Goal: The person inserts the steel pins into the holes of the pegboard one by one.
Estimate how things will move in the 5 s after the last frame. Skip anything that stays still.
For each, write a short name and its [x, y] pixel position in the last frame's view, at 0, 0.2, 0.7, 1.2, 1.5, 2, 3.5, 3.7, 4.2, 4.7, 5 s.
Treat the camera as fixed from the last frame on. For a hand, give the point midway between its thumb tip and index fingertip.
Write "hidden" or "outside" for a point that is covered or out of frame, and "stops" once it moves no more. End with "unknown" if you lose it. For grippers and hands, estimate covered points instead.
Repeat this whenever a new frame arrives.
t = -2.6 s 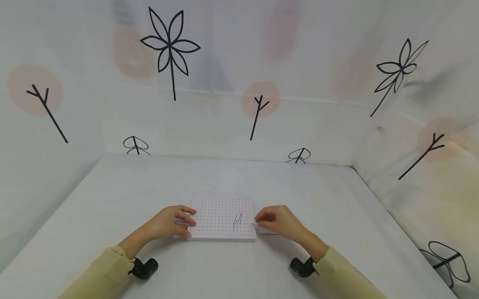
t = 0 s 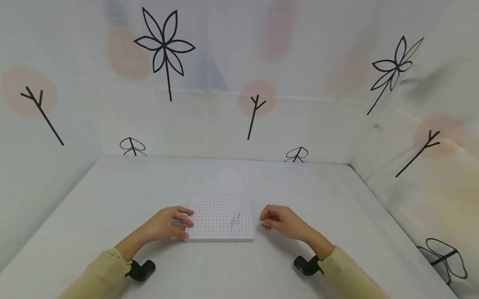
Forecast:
thin steel pin: [262, 223] [259, 220] [249, 219] [240, 221] stops
right hand: [268, 224] [266, 222] [259, 220] [249, 223] [247, 224] [245, 225] [272, 223] [277, 221] stops

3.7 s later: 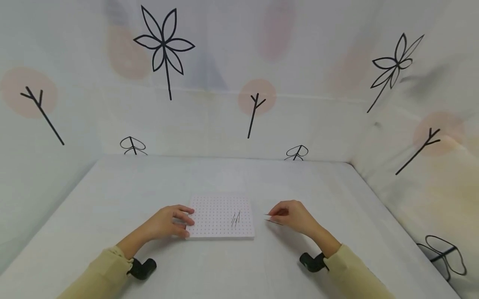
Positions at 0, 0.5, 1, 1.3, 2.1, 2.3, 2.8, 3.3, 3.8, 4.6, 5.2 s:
thin steel pin: [269, 214] [269, 214] [270, 215] [270, 217] [274, 210] [272, 209] [264, 211] [255, 214] [246, 219] [241, 222] [242, 221]
right hand: [278, 220] [281, 214] [280, 216] [280, 217] [282, 211] [280, 210] [273, 211] [265, 212] [256, 216] [247, 224] [254, 224]

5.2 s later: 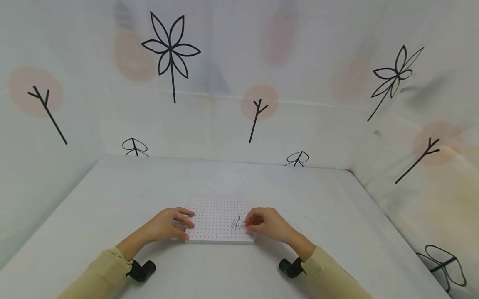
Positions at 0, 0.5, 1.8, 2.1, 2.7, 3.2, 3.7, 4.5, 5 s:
thin steel pin: hidden hidden [273, 225] [272, 226] [273, 225] [273, 218] [268, 220] [257, 223] [247, 227]
right hand: [254, 228] [265, 228] [282, 225] [281, 226] [282, 227] [281, 221] [275, 220] [263, 224] [256, 228]

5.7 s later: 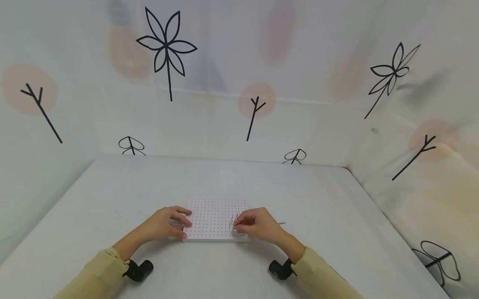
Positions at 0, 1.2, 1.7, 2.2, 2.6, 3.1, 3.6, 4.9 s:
right hand: [241, 230] [239, 232] [251, 232] [262, 229] [269, 228] [277, 229] [277, 233] [275, 228]

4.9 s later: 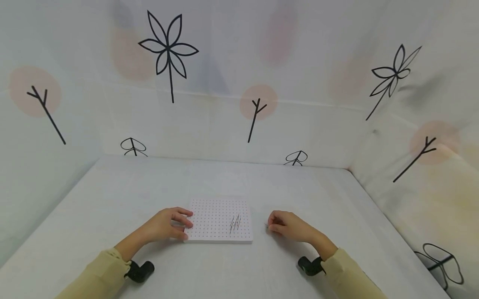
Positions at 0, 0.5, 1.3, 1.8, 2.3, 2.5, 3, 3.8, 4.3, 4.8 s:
thin steel pin: [268, 227] [261, 225] [246, 226] [240, 225] [235, 227] stops
right hand: [276, 229] [269, 225] [256, 226] [247, 228] [243, 231] [241, 232] [245, 233] [260, 230] [269, 227] [276, 226]

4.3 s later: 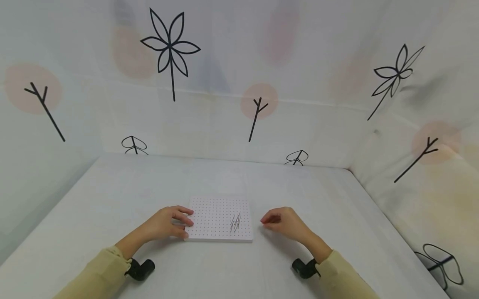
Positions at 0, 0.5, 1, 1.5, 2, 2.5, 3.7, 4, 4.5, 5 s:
thin steel pin: [282, 224] [282, 224] [274, 226] [273, 228] [273, 227] [267, 223] [246, 225] [242, 224] [238, 227] [239, 228]
right hand: [270, 227] [277, 225] [281, 228] [282, 230] [281, 224] [275, 223] [255, 223] [252, 224] [247, 229] [247, 231]

